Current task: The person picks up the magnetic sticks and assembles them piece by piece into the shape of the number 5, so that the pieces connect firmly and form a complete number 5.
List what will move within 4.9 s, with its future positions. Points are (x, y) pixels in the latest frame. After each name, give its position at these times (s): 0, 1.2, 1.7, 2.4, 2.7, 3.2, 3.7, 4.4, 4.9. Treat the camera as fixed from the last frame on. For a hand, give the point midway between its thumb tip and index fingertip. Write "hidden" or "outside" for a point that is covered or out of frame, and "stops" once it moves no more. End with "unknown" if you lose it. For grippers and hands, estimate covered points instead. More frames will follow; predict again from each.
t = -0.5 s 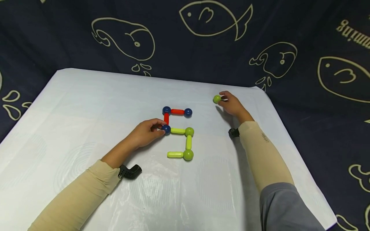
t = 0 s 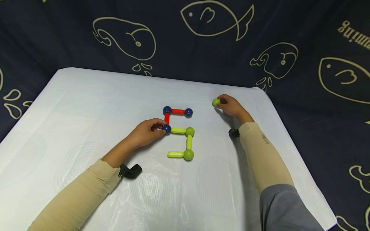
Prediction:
green magnetic ball: (216, 102) (210, 110) (200, 117) (186, 130) (179, 137) (171, 146) (169, 150) stops
right hand: (218, 102) (209, 110) (200, 118) (186, 131) (178, 138) (169, 148) (168, 152) stops

